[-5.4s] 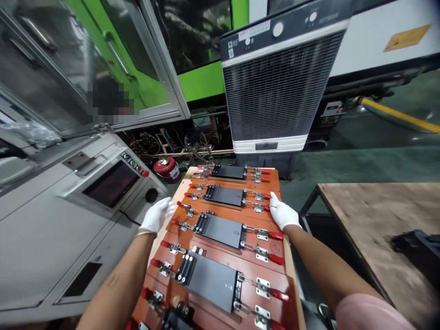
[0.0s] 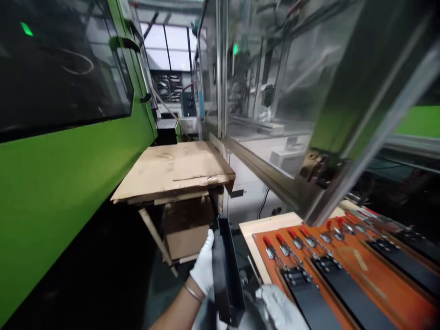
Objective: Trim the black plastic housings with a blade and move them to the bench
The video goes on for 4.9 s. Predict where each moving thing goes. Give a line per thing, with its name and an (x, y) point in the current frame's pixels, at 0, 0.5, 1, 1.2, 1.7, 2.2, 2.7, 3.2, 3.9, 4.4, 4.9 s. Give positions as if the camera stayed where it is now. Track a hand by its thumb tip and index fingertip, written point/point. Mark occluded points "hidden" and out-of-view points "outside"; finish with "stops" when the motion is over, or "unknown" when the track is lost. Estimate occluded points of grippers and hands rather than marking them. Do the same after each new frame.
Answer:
black plastic housing: (227, 271) (216, 270) (226, 285) (233, 304) (237, 287) (256, 291) (245, 284) (249, 296) (249, 292) (242, 263) (237, 245)
thin metal trimming blade: hidden hidden (242, 271) (254, 238) (245, 326) (275, 252) (265, 309) (280, 236) (282, 246) (259, 296) (259, 285)
left hand: (215, 232)/(226, 244) (207, 231)/(216, 242) (217, 240)/(230, 248) (227, 256)/(237, 272) (231, 241)/(240, 257) (243, 250)/(247, 252) (237, 241)/(248, 252) (240, 248)/(248, 257) (246, 252)/(257, 261) (238, 227)/(248, 234) (226, 218)/(238, 224)

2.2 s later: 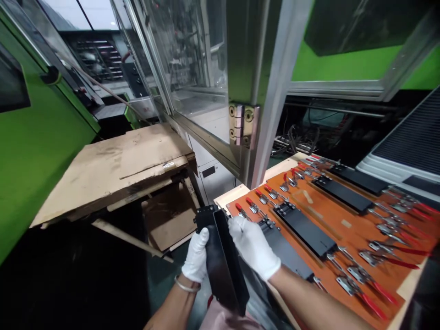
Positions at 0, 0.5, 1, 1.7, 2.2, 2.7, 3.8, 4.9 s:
black plastic housing: (221, 259) (212, 258) (216, 266) (217, 262) (209, 239) (203, 224) (202, 222) (206, 224)
thin metal trimming blade: (232, 221) (224, 276) (235, 206) (236, 214) (220, 266) (220, 255) (221, 256) (231, 251)
left hand: (206, 229)/(212, 228) (202, 221)/(211, 229) (204, 228)/(213, 233) (211, 228)/(223, 232) (201, 209)/(212, 211) (188, 203)/(200, 206) (184, 206)/(195, 202) (189, 207)/(200, 205)
right hand: (231, 221)/(235, 236) (243, 271)/(231, 283) (241, 211)/(242, 220) (246, 215)/(245, 223) (239, 263)/(235, 275) (235, 259)/(230, 266) (235, 257)/(228, 255) (244, 255)/(238, 261)

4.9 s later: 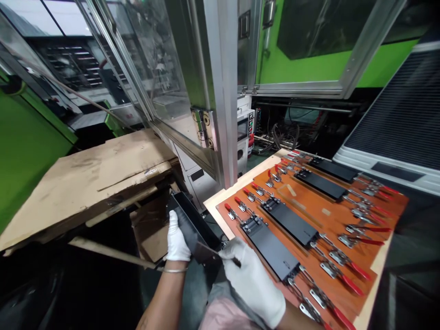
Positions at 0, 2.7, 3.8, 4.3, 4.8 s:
black plastic housing: (193, 228) hidden (190, 233) (199, 235) (211, 238)
thin metal trimming blade: (216, 253) (217, 258) (229, 239) (234, 236) (238, 233)
right hand: (229, 255)/(223, 261) (235, 261)/(227, 269) (226, 249)/(226, 249) unknown

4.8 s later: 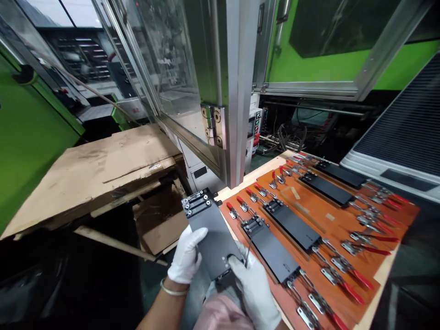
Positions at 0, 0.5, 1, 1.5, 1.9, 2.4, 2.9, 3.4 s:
black plastic housing: (212, 237) (213, 240) (214, 245) (213, 258) (217, 249) (218, 257) (220, 258) (228, 255)
thin metal trimming blade: (240, 233) (244, 230) (218, 219) (239, 221) (235, 224) (233, 223) (244, 226) (237, 223)
left hand: (207, 229)/(207, 224) (209, 228)/(209, 221) (218, 233)/(217, 224) (217, 241)/(224, 230) (216, 232)/(220, 222) (194, 222)/(218, 220) (202, 225)/(220, 224) (225, 230)/(228, 229)

